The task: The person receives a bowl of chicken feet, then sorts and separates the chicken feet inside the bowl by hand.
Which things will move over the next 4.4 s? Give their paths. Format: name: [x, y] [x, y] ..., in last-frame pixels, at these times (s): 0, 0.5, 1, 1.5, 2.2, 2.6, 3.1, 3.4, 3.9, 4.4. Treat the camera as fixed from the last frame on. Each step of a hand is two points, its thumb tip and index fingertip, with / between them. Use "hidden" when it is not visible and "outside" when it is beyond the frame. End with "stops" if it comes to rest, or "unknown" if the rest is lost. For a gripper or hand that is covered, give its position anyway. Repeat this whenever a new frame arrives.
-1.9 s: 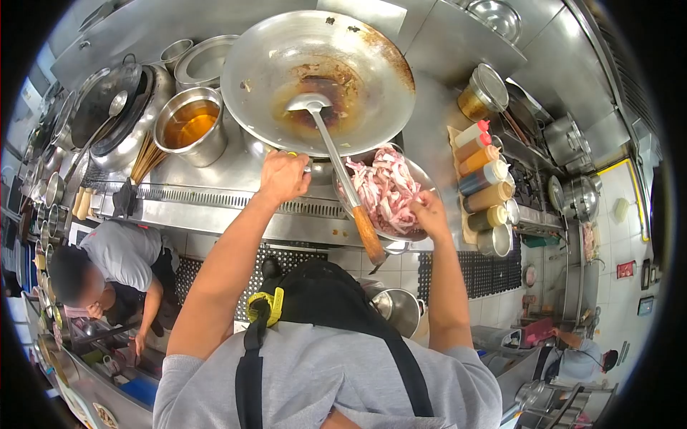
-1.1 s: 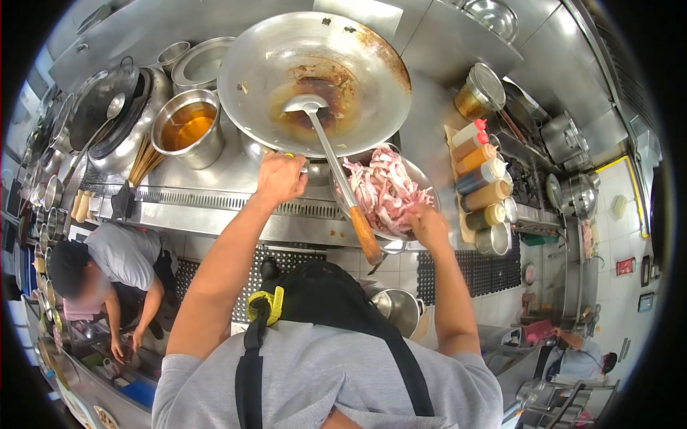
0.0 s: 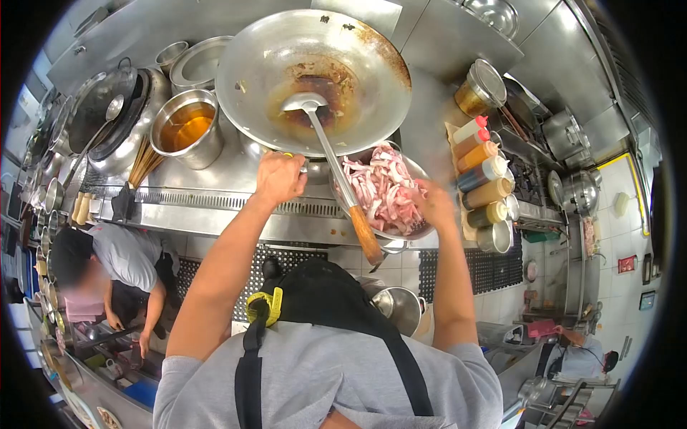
right hand: [412, 194]/[421, 183] [401, 198]/[411, 186] [405, 199]/[411, 195] [425, 176]/[427, 176] [405, 187]/[405, 185] [399, 204]/[401, 189] [395, 208]/[400, 191] [398, 204]/[403, 177] [396, 202]/[405, 181] [394, 198]/[401, 189]

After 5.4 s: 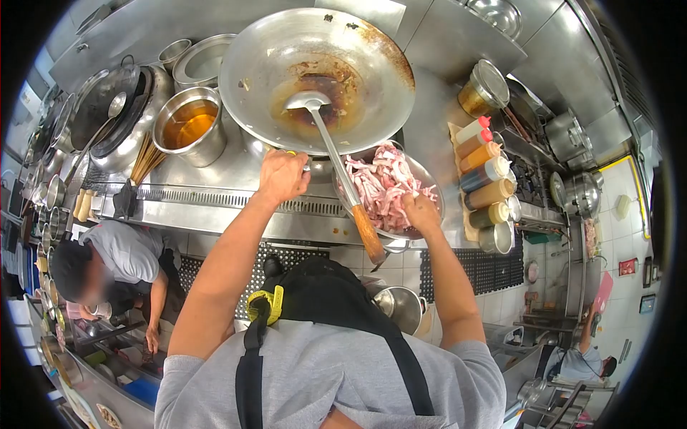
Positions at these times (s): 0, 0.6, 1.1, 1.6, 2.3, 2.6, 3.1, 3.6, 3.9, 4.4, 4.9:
right hand: [407, 195]/[415, 202] [411, 197]/[409, 197] [396, 208]/[397, 181] [394, 214]/[396, 192] [401, 212]/[401, 186] [396, 209]/[410, 184] [392, 206]/[419, 181] [393, 206]/[413, 188] [393, 205]/[411, 186] [391, 202]/[420, 182] [394, 201]/[419, 185]

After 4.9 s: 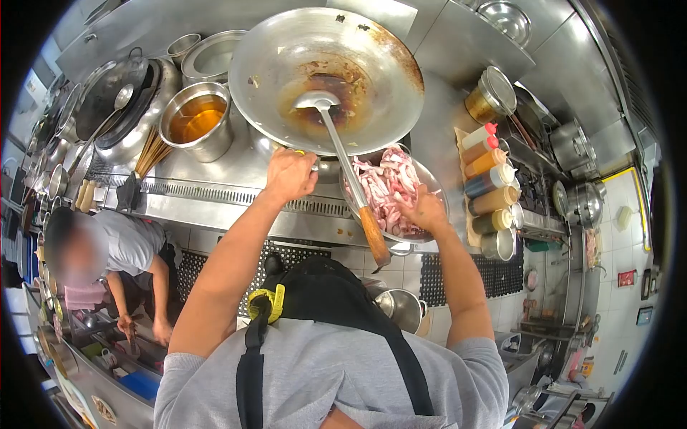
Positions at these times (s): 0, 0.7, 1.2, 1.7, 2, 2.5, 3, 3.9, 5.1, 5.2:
right hand: [400, 204]/[424, 189] [402, 204]/[418, 194] [413, 205]/[419, 206] [417, 201]/[418, 197] [406, 208]/[409, 195] [414, 213]/[411, 207] [412, 201]/[411, 210] [392, 200]/[408, 204] [405, 218]/[417, 207] [405, 221]/[418, 213]

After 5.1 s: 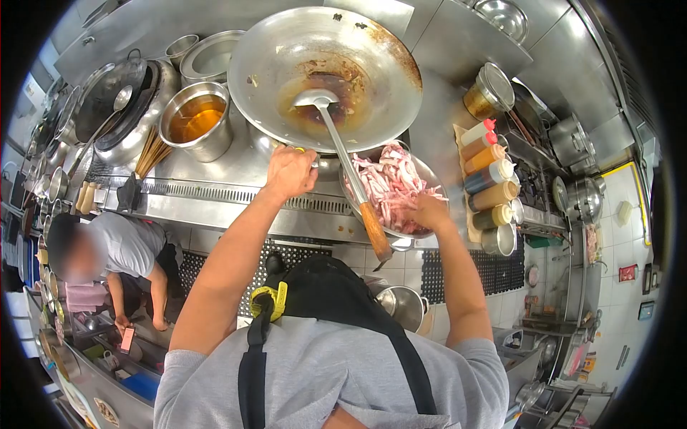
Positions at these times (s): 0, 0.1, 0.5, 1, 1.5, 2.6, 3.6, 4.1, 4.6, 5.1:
pile of raw pink chicken feet: [391, 188] [390, 188] [389, 187] [391, 188] [393, 189] [405, 191] stops
left hand: [312, 170]/[307, 164] [312, 171]/[307, 165] [312, 170]/[306, 164] [312, 170]/[307, 164] [313, 171]/[308, 163] [389, 199]/[411, 177] [407, 173]/[408, 150] [423, 166]/[412, 152] [411, 164]/[408, 152] [404, 167]/[405, 151]
right hand: [405, 214]/[417, 203] [405, 217]/[418, 209] [411, 206]/[418, 201] [409, 206]/[413, 203] [422, 197]/[420, 194] [416, 205]/[415, 200] [422, 188]/[432, 180] [419, 194]/[421, 188] [420, 197]/[420, 191] [415, 199]/[416, 190]

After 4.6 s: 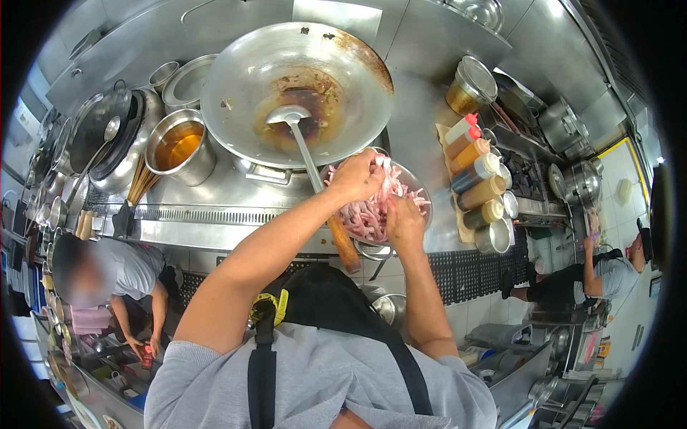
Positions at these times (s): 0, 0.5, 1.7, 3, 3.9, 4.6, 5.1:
left hand: [380, 170]/[377, 158] [373, 175]/[372, 158] [383, 179]/[381, 168] [397, 199]/[398, 183] [377, 186]/[374, 178] [279, 167]/[278, 157] [279, 173]/[279, 164]
right hand: [393, 204]/[393, 197] [389, 206]/[389, 196] [395, 180]/[393, 177] [407, 189]/[403, 192] [432, 187]/[428, 184] [407, 178]/[416, 165] [367, 172]/[369, 158]

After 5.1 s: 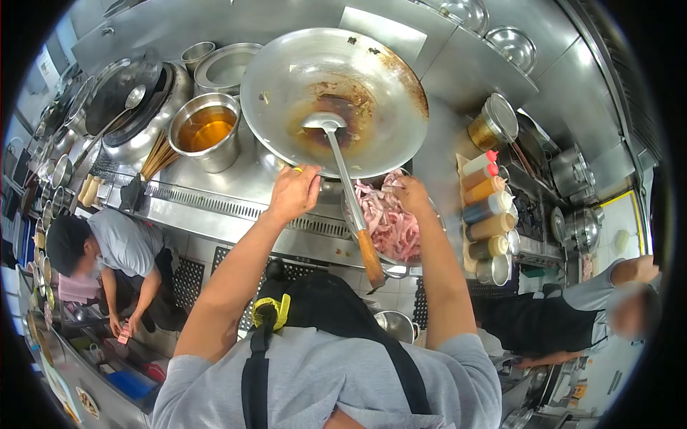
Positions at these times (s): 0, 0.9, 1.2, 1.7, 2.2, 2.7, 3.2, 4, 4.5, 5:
pile of raw pink chicken feet: [388, 216] [398, 219] [398, 219] [392, 217] [397, 216] [395, 216] [385, 217] [392, 218] [401, 220] [405, 218]
right hand: [393, 191]/[396, 179] [454, 195]/[454, 194] [415, 210]/[421, 201] [402, 195]/[408, 189] [424, 189]/[425, 188] [411, 196]/[421, 184] [390, 195]/[406, 174] [405, 232]/[420, 198] [403, 239]/[407, 231] [437, 194]/[437, 193]

